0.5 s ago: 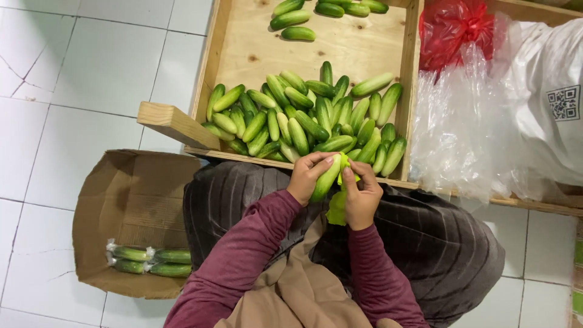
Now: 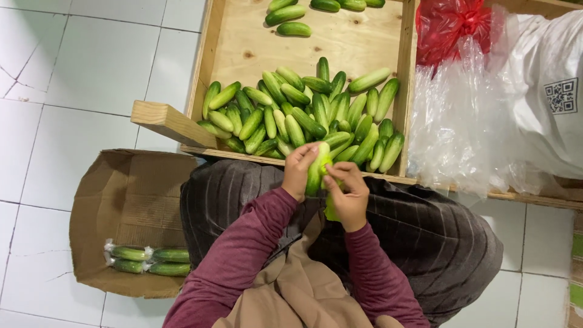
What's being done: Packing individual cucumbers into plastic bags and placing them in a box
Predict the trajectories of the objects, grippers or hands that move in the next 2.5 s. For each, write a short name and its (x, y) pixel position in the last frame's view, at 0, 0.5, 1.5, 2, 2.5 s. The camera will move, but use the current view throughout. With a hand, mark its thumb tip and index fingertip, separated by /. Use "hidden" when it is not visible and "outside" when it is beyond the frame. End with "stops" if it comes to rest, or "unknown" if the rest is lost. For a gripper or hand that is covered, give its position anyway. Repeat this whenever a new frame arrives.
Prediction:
light green cucumber: (317, 169) (311, 161) (326, 173) (323, 171) (331, 182)
yellow-green cloth: (330, 187) (314, 187) (336, 189) (332, 187) (343, 192)
left hand: (316, 148)/(321, 143) (304, 146)/(322, 139) (327, 157)/(330, 150) (324, 152)/(327, 148) (338, 165)/(341, 157)
right hand: (324, 175)/(327, 165) (311, 188)/(308, 181) (340, 167)/(338, 164) (333, 172)/(331, 169) (356, 163)/(353, 159)

